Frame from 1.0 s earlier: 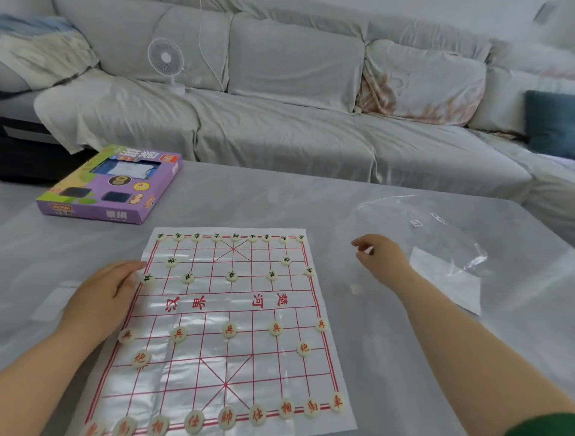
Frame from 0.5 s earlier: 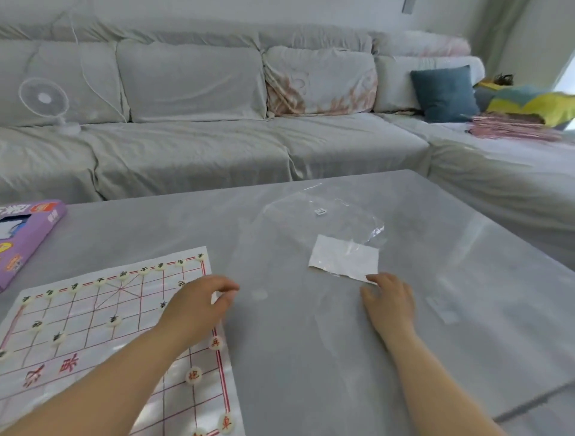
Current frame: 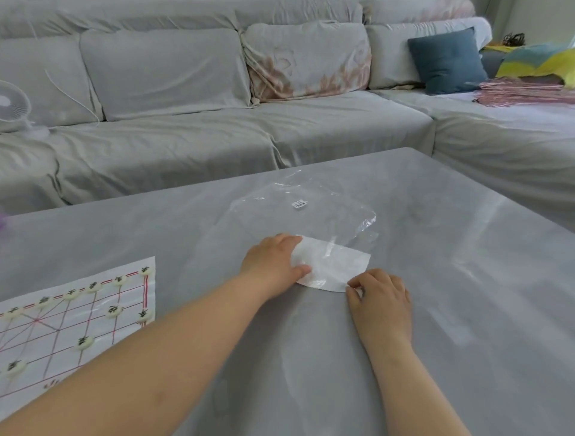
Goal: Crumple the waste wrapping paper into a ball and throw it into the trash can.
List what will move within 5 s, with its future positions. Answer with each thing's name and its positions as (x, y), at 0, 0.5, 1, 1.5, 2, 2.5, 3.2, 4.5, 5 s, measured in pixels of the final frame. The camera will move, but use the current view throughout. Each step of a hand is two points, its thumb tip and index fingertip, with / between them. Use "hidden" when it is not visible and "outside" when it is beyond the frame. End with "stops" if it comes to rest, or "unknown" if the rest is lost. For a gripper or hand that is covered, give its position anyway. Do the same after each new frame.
clear plastic wrapper: (304, 216) (305, 234) (300, 282) (297, 272) (295, 298) (199, 372) (80, 401) outside hidden
white paper tissue: (330, 265) (336, 271) (311, 346) (316, 311) (294, 322) (127, 375) outside hidden hidden
left hand: (309, 258)/(300, 228) (287, 268)/(289, 272) (303, 386)/(296, 324) (292, 315)/(291, 301) (280, 321)/(274, 288) (136, 383)/(117, 372) outside unknown
right hand: (349, 276)/(346, 273) (370, 277)/(369, 281) (303, 306)/(304, 298) (326, 300)/(340, 264) (305, 309)/(294, 299) (126, 367)/(178, 286) outside unknown

